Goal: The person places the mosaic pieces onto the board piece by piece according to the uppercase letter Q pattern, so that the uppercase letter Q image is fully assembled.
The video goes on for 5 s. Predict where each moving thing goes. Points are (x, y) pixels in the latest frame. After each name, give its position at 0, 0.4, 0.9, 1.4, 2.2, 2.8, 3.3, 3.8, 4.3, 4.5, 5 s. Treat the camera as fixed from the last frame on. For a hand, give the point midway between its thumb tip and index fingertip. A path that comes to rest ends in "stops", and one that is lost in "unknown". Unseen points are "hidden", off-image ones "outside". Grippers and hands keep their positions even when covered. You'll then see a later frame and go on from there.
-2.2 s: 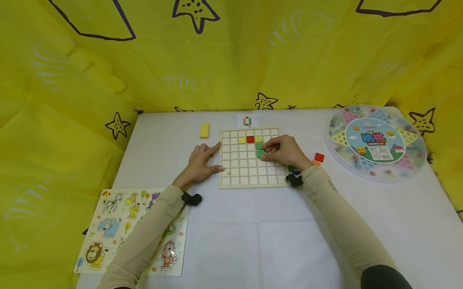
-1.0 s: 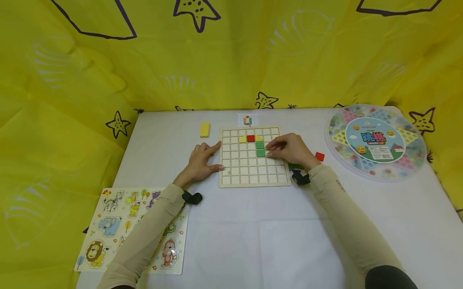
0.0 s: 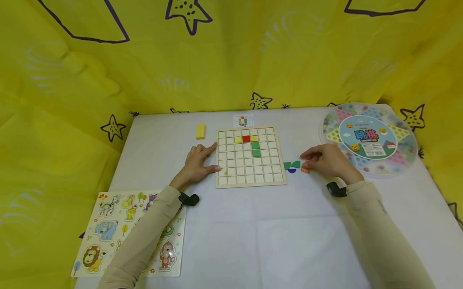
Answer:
orange square tile: (308, 162) (307, 163) (306, 163) (305, 165) (307, 167) (297, 156) (279, 150) (261, 147) (248, 146) (245, 146) (240, 147)
right hand: (306, 162) (306, 164) (304, 164) (309, 162) (311, 168) (299, 153) (283, 150) (265, 147) (252, 145) (249, 146) (244, 146)

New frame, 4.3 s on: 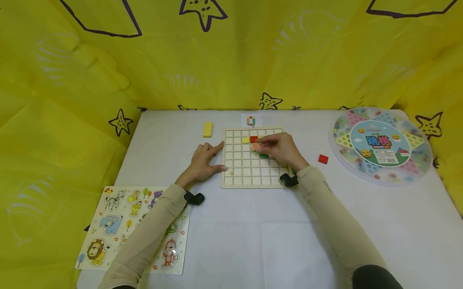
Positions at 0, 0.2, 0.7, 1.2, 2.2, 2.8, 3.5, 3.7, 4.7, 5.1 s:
orange square tile: (256, 147) (253, 147) (248, 148) stops
right hand: (261, 146) (257, 146) (252, 147) (250, 148) (250, 147) (267, 146) (305, 162) (309, 167) (313, 174) (321, 174)

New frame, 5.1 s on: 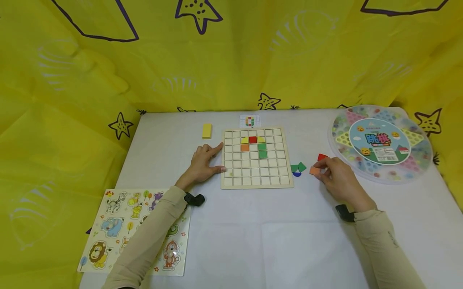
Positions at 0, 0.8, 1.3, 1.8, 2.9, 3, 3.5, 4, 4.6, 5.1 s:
orange square tile: (315, 171) (307, 164) (285, 158) (265, 154) (247, 155) stops
right hand: (320, 173) (310, 161) (291, 159) (270, 155) (252, 155) (251, 156) (250, 157) (251, 156) (260, 154) (289, 159)

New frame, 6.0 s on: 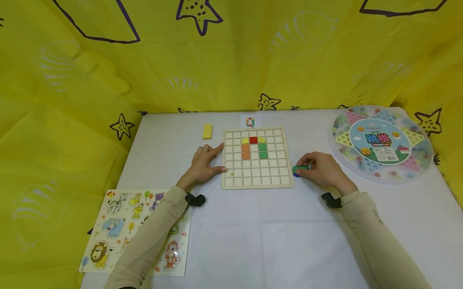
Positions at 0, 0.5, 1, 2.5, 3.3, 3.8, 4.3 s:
green quarter-circle tile: (297, 169) (298, 164) (288, 156) (252, 157) (246, 163) stops
right hand: (301, 171) (305, 162) (293, 158) (258, 159) (251, 166) stops

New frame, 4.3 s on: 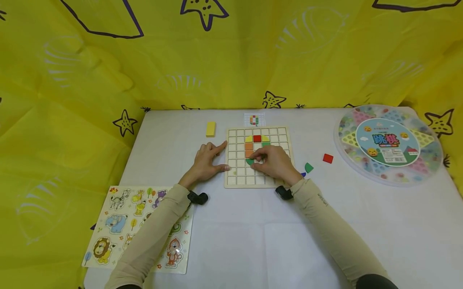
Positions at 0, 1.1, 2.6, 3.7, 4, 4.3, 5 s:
red square tile: (328, 158) hidden (327, 161) (313, 159) (300, 157) (287, 157) (270, 157)
right hand: (255, 163) (299, 161) (331, 162) (316, 158) (305, 157) (293, 158) (275, 158)

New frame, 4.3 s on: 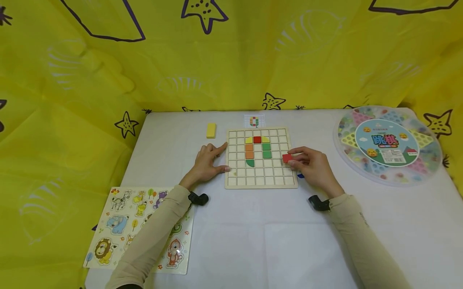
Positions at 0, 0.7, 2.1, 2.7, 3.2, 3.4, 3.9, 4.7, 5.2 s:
red square tile: (287, 158) (270, 157) (259, 163) stops
right hand: (293, 158) (275, 159) (264, 164) (265, 163) (295, 160) (306, 162) (314, 167) (312, 168) (314, 162)

